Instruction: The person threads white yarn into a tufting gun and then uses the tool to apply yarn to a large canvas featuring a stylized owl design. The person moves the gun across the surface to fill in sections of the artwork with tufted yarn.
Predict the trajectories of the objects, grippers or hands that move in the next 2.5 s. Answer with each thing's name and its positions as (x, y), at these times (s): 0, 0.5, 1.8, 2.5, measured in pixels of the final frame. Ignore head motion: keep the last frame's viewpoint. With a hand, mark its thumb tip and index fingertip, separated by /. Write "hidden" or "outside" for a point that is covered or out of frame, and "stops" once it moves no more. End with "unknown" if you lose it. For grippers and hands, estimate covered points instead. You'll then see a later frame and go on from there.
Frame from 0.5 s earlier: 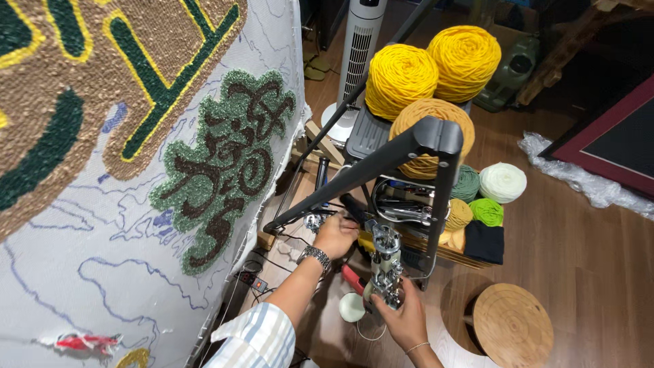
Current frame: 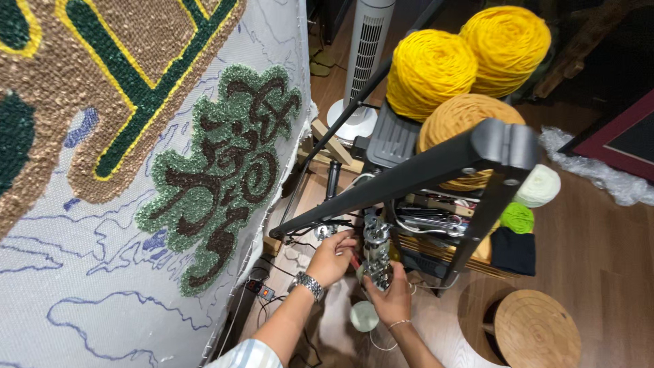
metal tufting gun with red handle: (376, 254) (368, 243) stops
left hand: (349, 250)/(353, 233) (333, 264)/(337, 252) (316, 291)/(318, 286) (314, 299)/(316, 292)
right hand: (366, 278)/(384, 265) (358, 266)/(375, 252) (352, 262)/(366, 265) (354, 251)/(370, 241)

